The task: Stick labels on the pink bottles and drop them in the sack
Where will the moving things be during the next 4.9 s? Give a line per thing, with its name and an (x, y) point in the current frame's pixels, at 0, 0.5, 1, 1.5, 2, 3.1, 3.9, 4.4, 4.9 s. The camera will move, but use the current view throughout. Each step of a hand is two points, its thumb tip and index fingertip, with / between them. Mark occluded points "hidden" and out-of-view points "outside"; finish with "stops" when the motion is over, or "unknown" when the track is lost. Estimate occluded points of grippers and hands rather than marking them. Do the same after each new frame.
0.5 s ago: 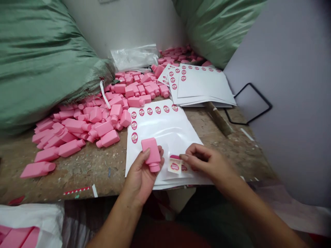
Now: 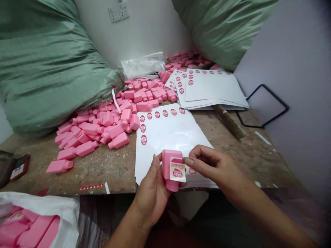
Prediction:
pink bottle: (172, 169) (173, 171) (170, 170) (152, 177) hidden hidden hidden hidden hidden
pink bottle: (119, 141) (119, 141) (119, 141) (119, 141) (119, 141) (172, 154) (169, 154) (177, 165) (176, 169)
black craft knife: (192, 161) (192, 160) (202, 161) (200, 157) hidden (207, 165) (210, 162) (208, 159) (202, 159)
pink and cream label: (177, 170) (176, 169) (170, 168) (153, 174) hidden hidden hidden hidden hidden
pink and cream label: (192, 169) (192, 169) (192, 169) (192, 169) (192, 169) (192, 169) (191, 166) (185, 167) (179, 166)
left hand: (156, 152)/(172, 153) (159, 157)/(174, 156) (175, 164)/(171, 156) (158, 185)/(146, 164) (114, 157)/(111, 145) (176, 151)/(173, 144) (170, 150)/(167, 144) (161, 147)/(174, 147) (166, 153)/(173, 150)
right hand: (183, 158)/(193, 167) (180, 157)/(190, 165) (185, 155)/(191, 161) (186, 154)/(190, 149) unknown

